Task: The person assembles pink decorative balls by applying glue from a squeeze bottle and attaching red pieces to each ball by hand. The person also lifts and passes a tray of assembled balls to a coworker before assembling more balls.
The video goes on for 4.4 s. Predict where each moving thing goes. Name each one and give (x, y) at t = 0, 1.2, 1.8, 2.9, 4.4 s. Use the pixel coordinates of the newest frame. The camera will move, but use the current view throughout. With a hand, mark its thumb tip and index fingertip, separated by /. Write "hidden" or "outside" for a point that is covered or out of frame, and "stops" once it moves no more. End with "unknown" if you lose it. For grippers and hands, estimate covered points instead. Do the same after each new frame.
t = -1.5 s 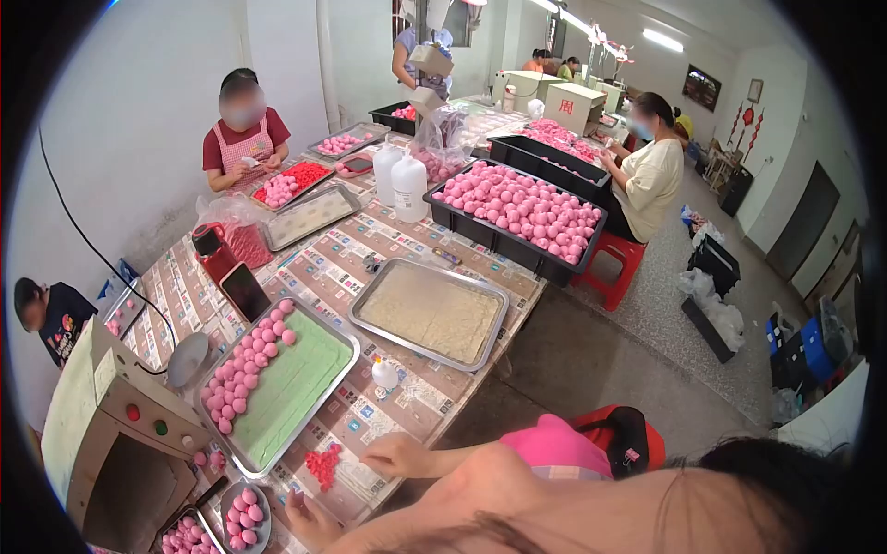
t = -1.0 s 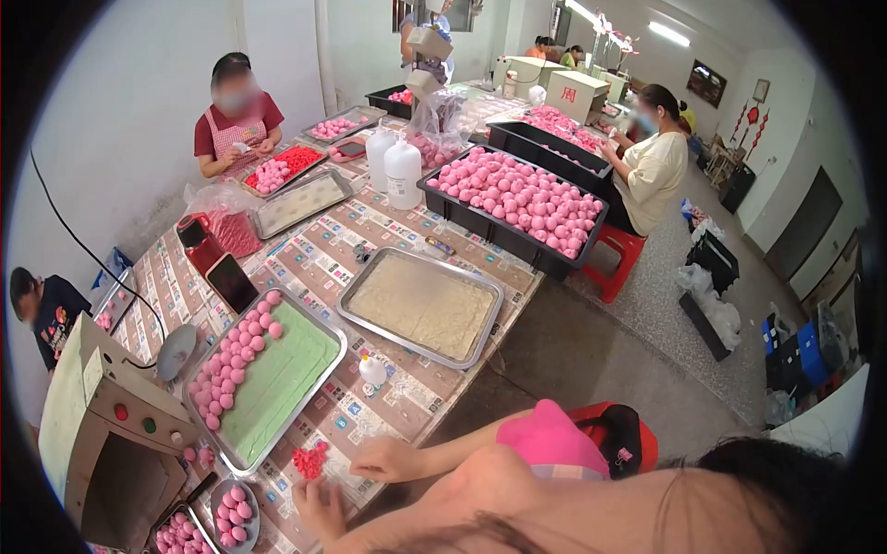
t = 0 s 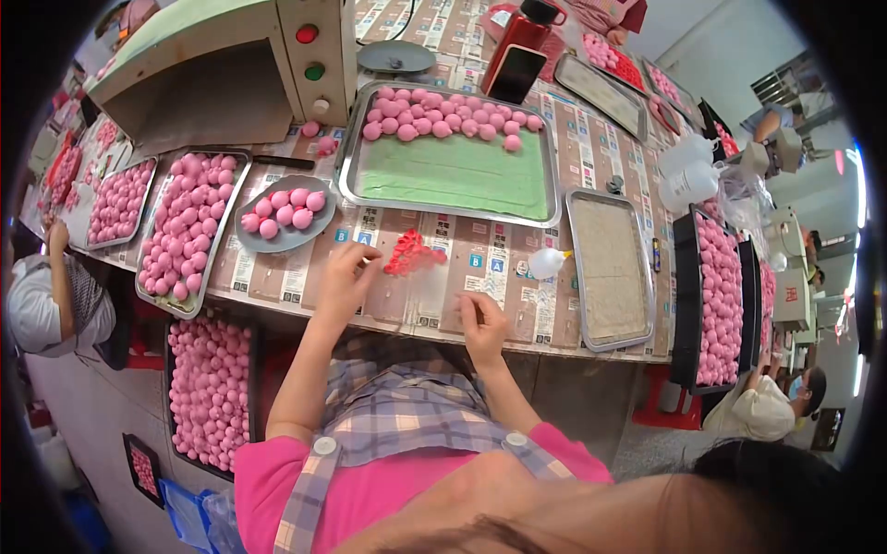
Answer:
white glue squeeze bottle with yellow nozzle: (547, 263) (491, 277) (462, 290) (492, 295) (515, 280)
left hand: (375, 261)/(376, 256) (440, 282)/(441, 274) (427, 282)/(435, 270) (406, 268)/(418, 263) (404, 271)/(412, 267)
right hand: (464, 300)/(461, 297) (478, 285)/(489, 264) (447, 304)/(459, 271) (477, 304)/(503, 285) (514, 283)/(526, 275)

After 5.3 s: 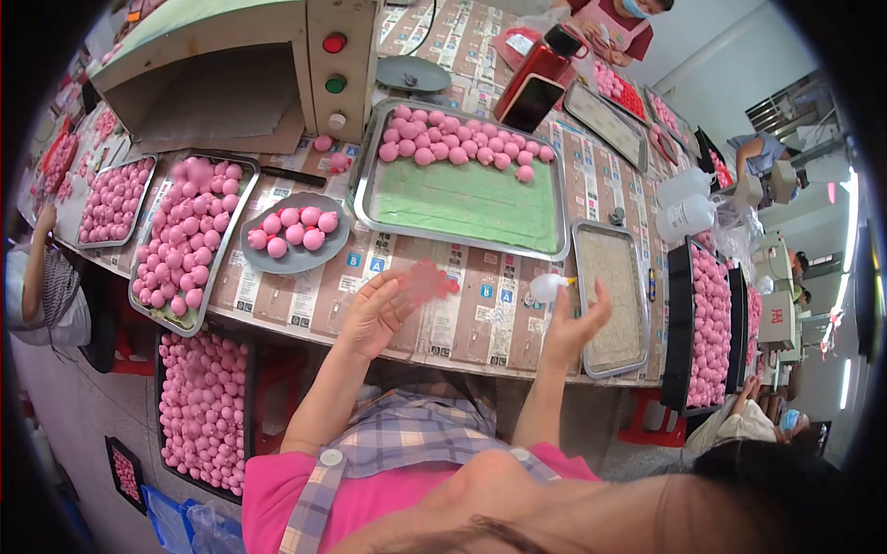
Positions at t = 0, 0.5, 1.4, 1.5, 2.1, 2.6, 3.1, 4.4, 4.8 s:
pink decorative ball: hidden hidden (481, 294) (483, 297) (465, 308) (459, 311) (452, 304) (446, 299) (430, 299)
small red piece: hidden (360, 276) (418, 284) (425, 285) hidden hidden hidden (433, 291) (436, 293)
left hand: (393, 280)/(401, 272) (344, 283)/(352, 274) (417, 281)/(425, 273) (417, 283)/(425, 277) (434, 294)/(446, 290) (437, 298)/(446, 295) (438, 299)/(440, 290) (445, 314)/(443, 281) (426, 315)/(422, 286)
right hand: (570, 282)/(596, 277) (398, 133)/(409, 121) (499, 293)/(482, 275) (498, 297)/(482, 276) (463, 322)/(467, 294) (459, 323)/(461, 300) (450, 317)/(455, 291) (448, 302)/(450, 287) (428, 307)/(435, 289)

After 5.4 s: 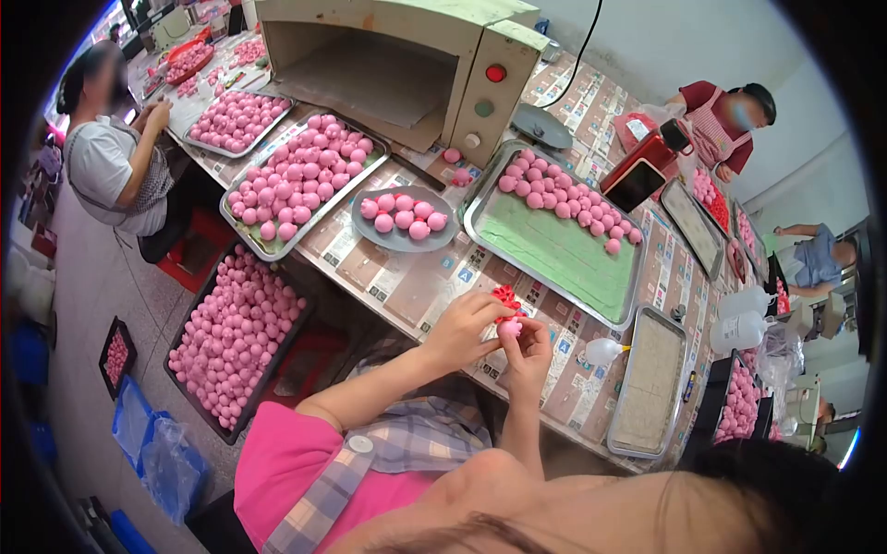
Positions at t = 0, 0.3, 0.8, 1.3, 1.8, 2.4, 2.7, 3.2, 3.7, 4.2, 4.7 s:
white glue squeeze bottle with yellow nozzle: (603, 352) (603, 352) (603, 352) (603, 352) (603, 352) (603, 352) (603, 352) (603, 352) (603, 351) (604, 351) (578, 352)
pink decorative ball: (509, 330) (510, 334) (513, 330) (478, 295) (369, 215) stops
small red piece: (516, 317) (517, 318) (520, 318) hidden hidden (356, 215) (362, 208) (362, 208) (362, 208) hidden hidden
small red piece: hidden hidden hidden hidden hidden hidden hidden hidden hidden (510, 322) (530, 336)
left hand: (505, 342)/(511, 315) (505, 344)/(510, 320) (511, 340)/(512, 318) (476, 309)/(473, 283) (378, 224)/(363, 205) (373, 227)/(352, 211) (377, 228)/(352, 209) (490, 286)/(492, 276) (498, 321)/(497, 311) (507, 307)/(506, 306) (526, 330)/(532, 327)
right hand: (505, 332)/(517, 321) (506, 335)/(517, 325) (510, 332)/(521, 323) (500, 321)/(511, 306) (499, 329)/(501, 319) (485, 335)/(487, 326) (493, 335)/(495, 326) (728, 452)/(676, 478) (734, 434)/(711, 432) (598, 354)/(617, 353) (574, 356)/(582, 341)

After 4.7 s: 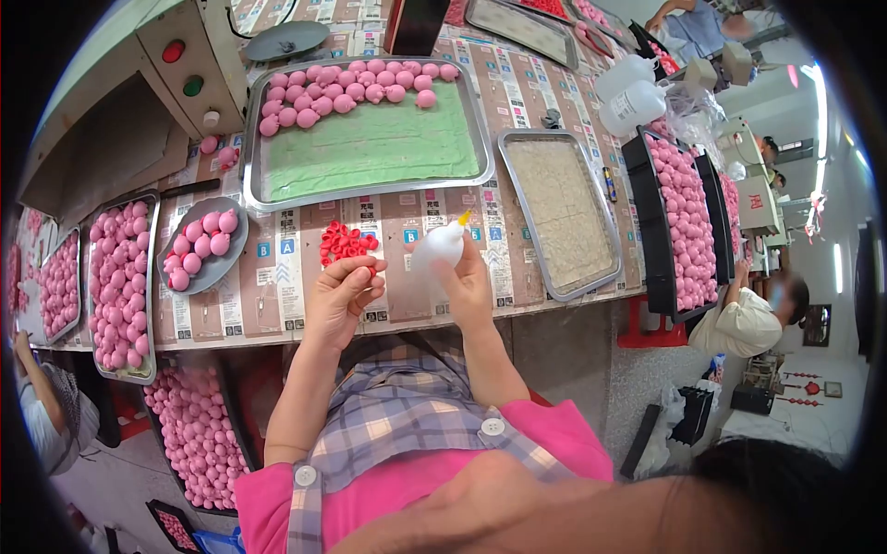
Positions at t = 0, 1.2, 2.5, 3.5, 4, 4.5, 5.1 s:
white glue squeeze bottle with yellow nozzle: (442, 245) (473, 239) (458, 258) (429, 280) (429, 283) (427, 286) (451, 267)
left hand: (364, 268)/(370, 259) (362, 267)/(372, 250) (351, 275)/(354, 257) stops
right hand: (432, 261)/(435, 233) (462, 248)/(472, 224) (468, 266)/(472, 240) (418, 287)/(444, 264) (420, 288)/(443, 266) (417, 291)/(440, 271) (453, 267)/(467, 251)

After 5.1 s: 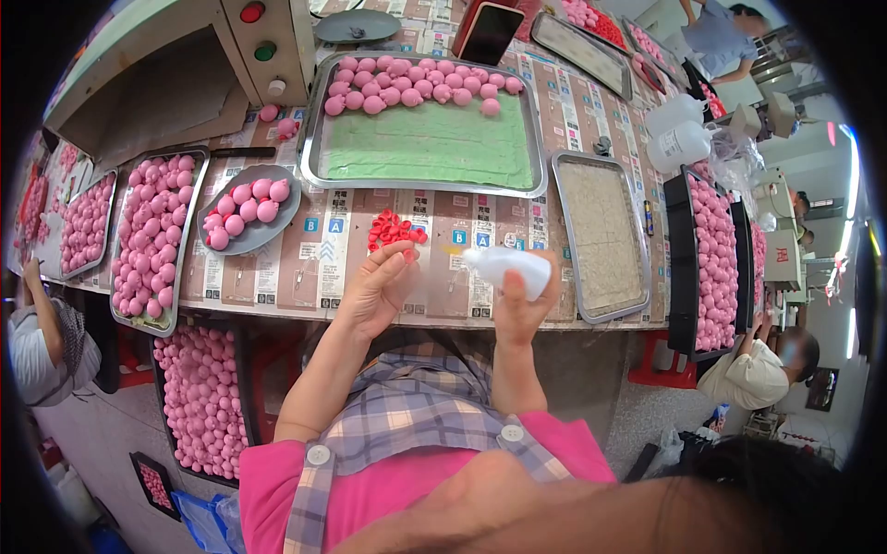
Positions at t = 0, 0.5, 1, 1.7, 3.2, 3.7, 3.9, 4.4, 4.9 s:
white glue squeeze bottle with yellow nozzle: (510, 269) (519, 231) (509, 230) stops
pink decorative ball: (489, 107) (489, 107) (489, 107) (533, 103) (435, 259) (442, 266) (434, 265) (434, 268) (426, 274)
small red piece: (409, 255) (386, 241) (367, 237) hidden hidden hidden hidden hidden hidden
left hand: (397, 257)/(404, 245) (375, 243)/(382, 229) (357, 238)/(365, 223) (374, 250)/(378, 229) (403, 273)/(406, 258) (399, 269)/(403, 252) (399, 269)/(403, 252) (403, 274)/(407, 256) (411, 283)/(412, 262)
right hand: (507, 271)/(519, 258) (511, 235)/(517, 224) (560, 216)/(568, 196) (528, 108)/(537, 94) (427, 276)/(440, 243) (465, 257)/(434, 240) (453, 266)/(432, 245) (429, 285)/(435, 252) (426, 286)/(429, 259)

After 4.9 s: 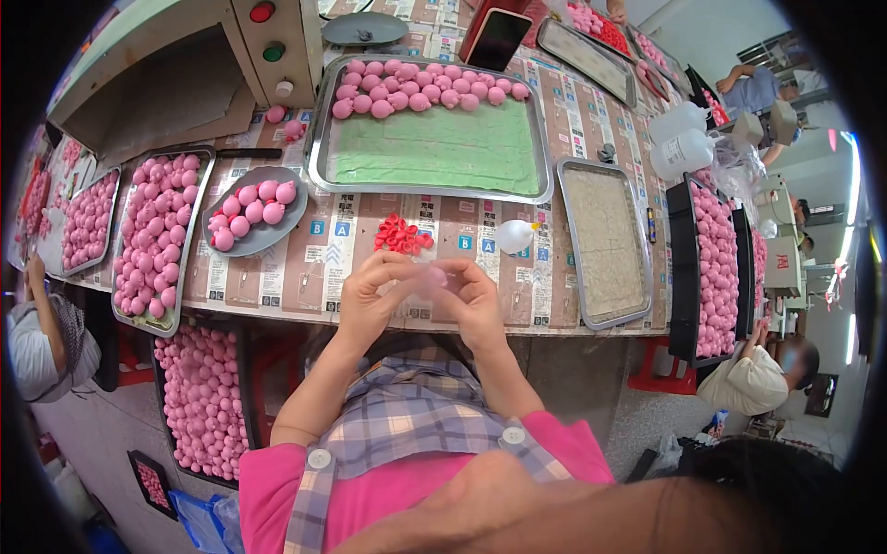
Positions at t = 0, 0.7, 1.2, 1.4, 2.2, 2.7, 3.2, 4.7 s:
pink decorative ball: (434, 280) (428, 277) (223, 235) (232, 226) (237, 228) hidden hidden hidden
left hand: (418, 288)/(420, 267) (423, 293)/(417, 263) (254, 238)/(232, 224) (259, 237)/(242, 219) (254, 242)/(244, 226) (254, 240)/(245, 222) (248, 232)/(236, 217) (241, 230)/(232, 215)
right hand: (433, 291)/(436, 264) (426, 283)/(433, 269) (589, 331)/(487, 383) (598, 353)/(511, 405) (620, 383)/(551, 437) (626, 397)/(538, 433) (667, 514)/(605, 486) (611, 477)/(657, 489)

